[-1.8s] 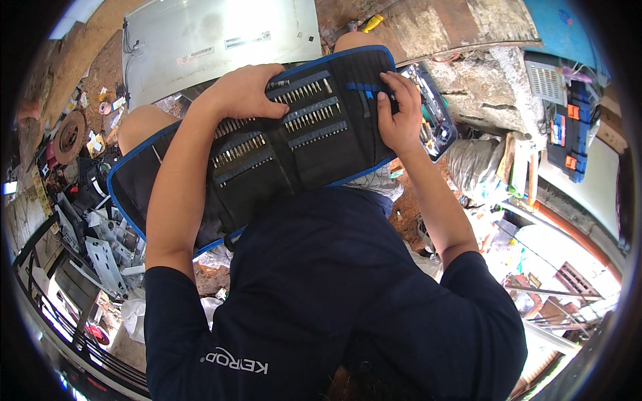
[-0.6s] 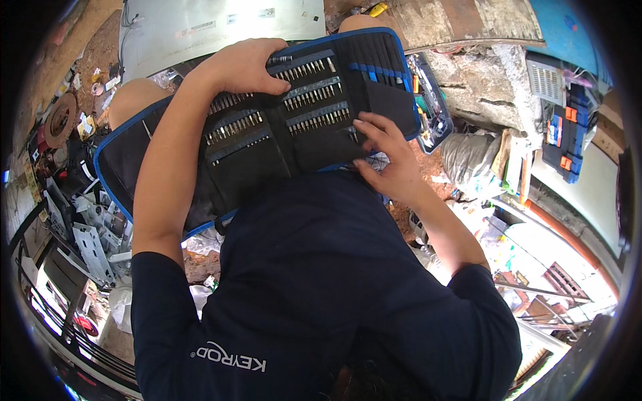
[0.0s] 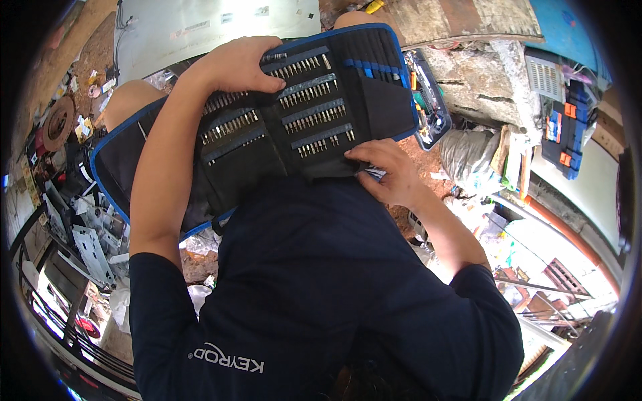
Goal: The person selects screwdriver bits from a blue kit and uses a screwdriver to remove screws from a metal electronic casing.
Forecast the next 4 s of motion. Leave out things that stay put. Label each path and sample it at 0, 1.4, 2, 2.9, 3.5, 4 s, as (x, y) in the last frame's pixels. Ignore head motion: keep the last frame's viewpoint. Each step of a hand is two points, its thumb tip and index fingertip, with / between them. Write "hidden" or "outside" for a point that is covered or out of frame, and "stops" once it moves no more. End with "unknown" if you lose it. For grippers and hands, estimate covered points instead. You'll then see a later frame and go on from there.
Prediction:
right hand: (364, 173)/(351, 155) (362, 176)/(352, 159) (350, 156)/(356, 136) (344, 158)/(351, 138) (342, 159)/(348, 140) (341, 158)/(344, 140)

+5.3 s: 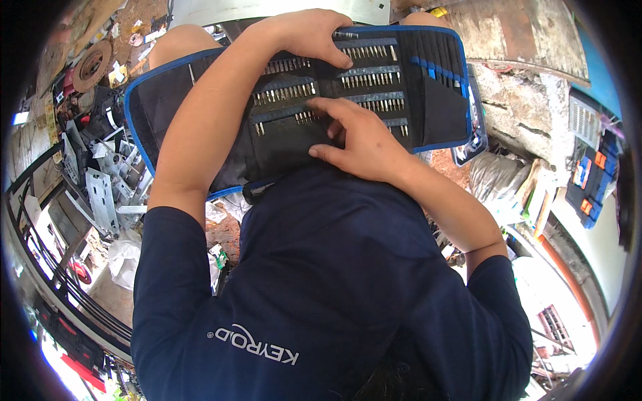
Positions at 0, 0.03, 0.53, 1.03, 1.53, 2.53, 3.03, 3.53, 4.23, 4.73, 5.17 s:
right hand: (315, 154)/(308, 115) (315, 154)/(308, 118) (342, 194)/(326, 182) (342, 194)/(325, 181) (341, 194)/(324, 181) (339, 194)/(323, 180) (316, 168)/(308, 128) (313, 170)/(307, 131) (313, 173)/(311, 135) (315, 173)/(315, 142) (313, 172)/(318, 145)

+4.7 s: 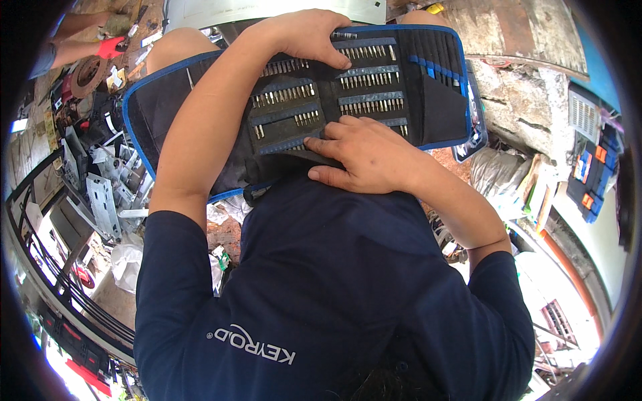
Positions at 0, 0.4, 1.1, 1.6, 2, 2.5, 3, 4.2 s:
left hand: (343, 65)/(345, 32) (342, 64)/(344, 32) (335, 69)/(345, 32) (329, 68)/(344, 30) (331, 67)/(342, 29) (333, 67)/(344, 30) (333, 66)/(344, 30) (334, 60)/(344, 31)
right hand: (315, 174)/(315, 142) (314, 173)/(317, 146) (362, 133)/(364, 124) (382, 107)/(388, 101) (389, 99)/(397, 95) (382, 100)/(386, 93) (383, 101)/(386, 95) (385, 80)/(386, 70)

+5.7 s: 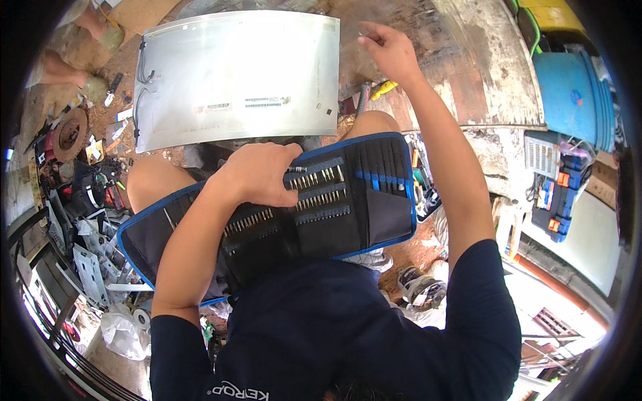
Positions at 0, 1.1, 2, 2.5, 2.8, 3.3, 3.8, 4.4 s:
small screwdriver bit: (360, 35) (341, 21) (337, 19) (339, 58) (339, 91) (339, 165) hidden hidden
left hand: (289, 194)/(291, 161) (289, 190)/(289, 160) (289, 189)/(288, 161) (286, 186)/(291, 154) (289, 183)/(295, 156) stops
right hand: (362, 40)/(363, 32) (346, 20)/(353, 18) (344, 18)/(352, 20) (385, 73)/(376, 67) (360, 155)/(352, 143) (342, 175)/(346, 169) (327, 174)/(329, 169) (324, 170)/(325, 168)

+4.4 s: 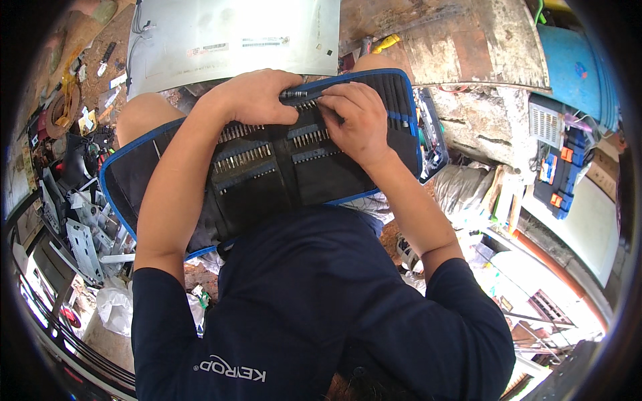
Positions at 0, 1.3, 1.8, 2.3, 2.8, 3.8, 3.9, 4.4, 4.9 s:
left hand: (286, 115)/(292, 94) (286, 127)/(295, 89) (283, 137)/(295, 82) (281, 135)/(298, 84) (282, 129)/(298, 83) (280, 128)/(297, 84) (280, 128)/(297, 85) (278, 127)/(296, 84) (281, 139)/(296, 83)
right hand: (324, 106)/(325, 102) (348, 135)/(352, 120) (350, 133)/(354, 119) (350, 129)/(353, 116) (351, 128)/(352, 114) (346, 131)/(348, 109) (344, 133)/(346, 108) (339, 128)/(345, 104) (339, 126)/(345, 107)

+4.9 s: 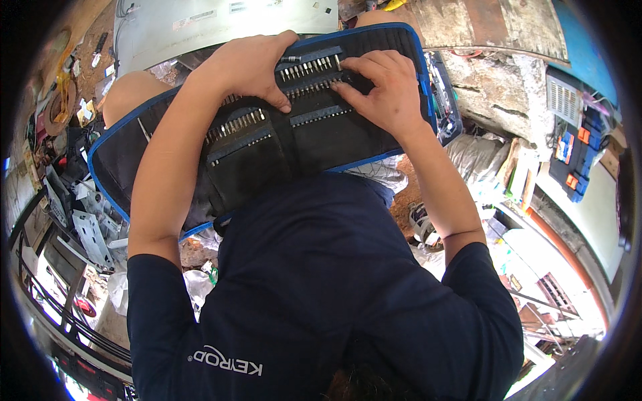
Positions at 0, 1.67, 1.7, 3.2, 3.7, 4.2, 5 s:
left hand: (278, 103)/(293, 43) (280, 91)/(290, 42) (280, 91)/(290, 42) (285, 68)/(294, 43) (281, 64)/(293, 43) (285, 77)/(296, 44) (291, 69)/(295, 45)
right hand: (341, 85)/(347, 65) (338, 82)/(348, 70) (338, 82)/(348, 70) (355, 84)/(355, 62) (332, 60)/(337, 37) (327, 55)/(334, 43) (327, 56)/(336, 42)

